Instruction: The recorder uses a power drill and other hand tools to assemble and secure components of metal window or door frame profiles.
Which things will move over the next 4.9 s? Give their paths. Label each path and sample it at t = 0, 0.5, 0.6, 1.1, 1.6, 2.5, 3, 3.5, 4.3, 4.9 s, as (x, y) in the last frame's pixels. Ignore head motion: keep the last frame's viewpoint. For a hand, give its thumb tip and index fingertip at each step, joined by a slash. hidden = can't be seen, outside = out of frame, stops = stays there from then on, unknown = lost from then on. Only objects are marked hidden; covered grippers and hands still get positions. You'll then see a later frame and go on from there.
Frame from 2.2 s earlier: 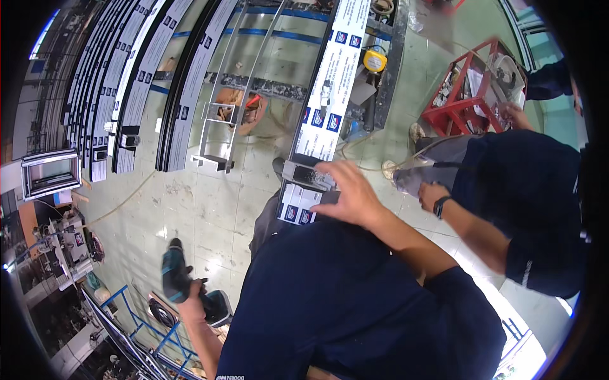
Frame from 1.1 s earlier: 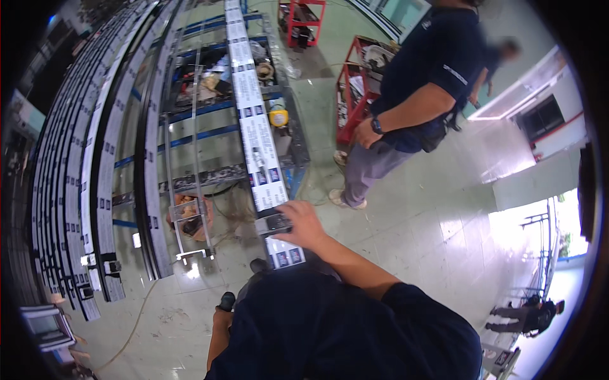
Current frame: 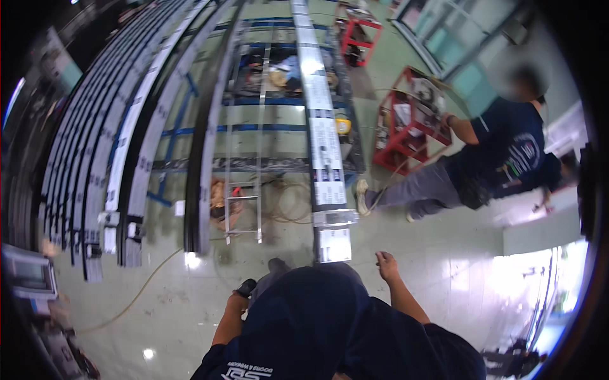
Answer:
left hand: (252, 300)/(236, 290) (272, 281)/(259, 264) (272, 278)/(259, 260) (258, 240)/(242, 222) (257, 240)/(240, 222) (316, 234)/(313, 209) (314, 233)/(310, 209) (273, 263)/(263, 242) (251, 298)/(233, 277) (249, 297)/(231, 278)
right hand: (376, 254)/(377, 256) (371, 269)/(372, 272) (369, 269)/(371, 273) (369, 275)/(370, 279) (371, 275)/(371, 279) (366, 287)/(366, 293) (364, 283)/(364, 288) (367, 282)/(369, 284) (367, 283)/(367, 288) (365, 284)/(365, 289)

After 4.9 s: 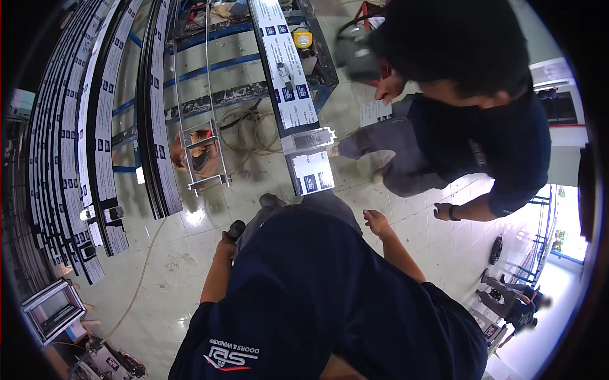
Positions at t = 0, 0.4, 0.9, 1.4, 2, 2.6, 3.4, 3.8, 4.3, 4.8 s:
teal cordless drill: (235, 231) (236, 230) (241, 234) (250, 267) (280, 300) (269, 288) (237, 264) (222, 264) (197, 272) (201, 267)
left hand: (244, 245)/(222, 229) (246, 245)/(224, 229) (240, 252)/(226, 232) (262, 273)/(242, 268) (289, 281)/(259, 279) (281, 289)/(250, 289) (248, 271)/(227, 263) (221, 277)/(209, 259) (208, 290)/(206, 269) (206, 268)/(187, 227)
right hand: (363, 210)/(364, 215) (364, 208)/(363, 212) (364, 208)/(364, 214) (365, 195)/(368, 200) (370, 222)/(371, 223) (336, 156)/(343, 136) (311, 158)/(320, 142) (313, 163)/(320, 146) (312, 161)/(317, 146) (301, 156)/(312, 137)

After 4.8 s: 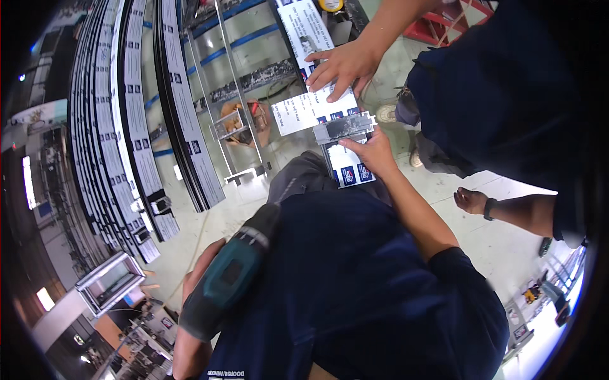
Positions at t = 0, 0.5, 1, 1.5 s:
teal cordless drill: (228, 274) (242, 205) (251, 185) (253, 170)
silver aluminium bracket jig: (344, 128) (354, 127) (352, 126) (356, 120)
left hand: (233, 275)/(214, 237) (251, 222)/(250, 160) (255, 198)/(259, 146) (261, 193)/(268, 135)
right hand: (340, 142)/(353, 116) (325, 156)/(387, 119) (317, 152)/(381, 121) (324, 158)/(364, 110)

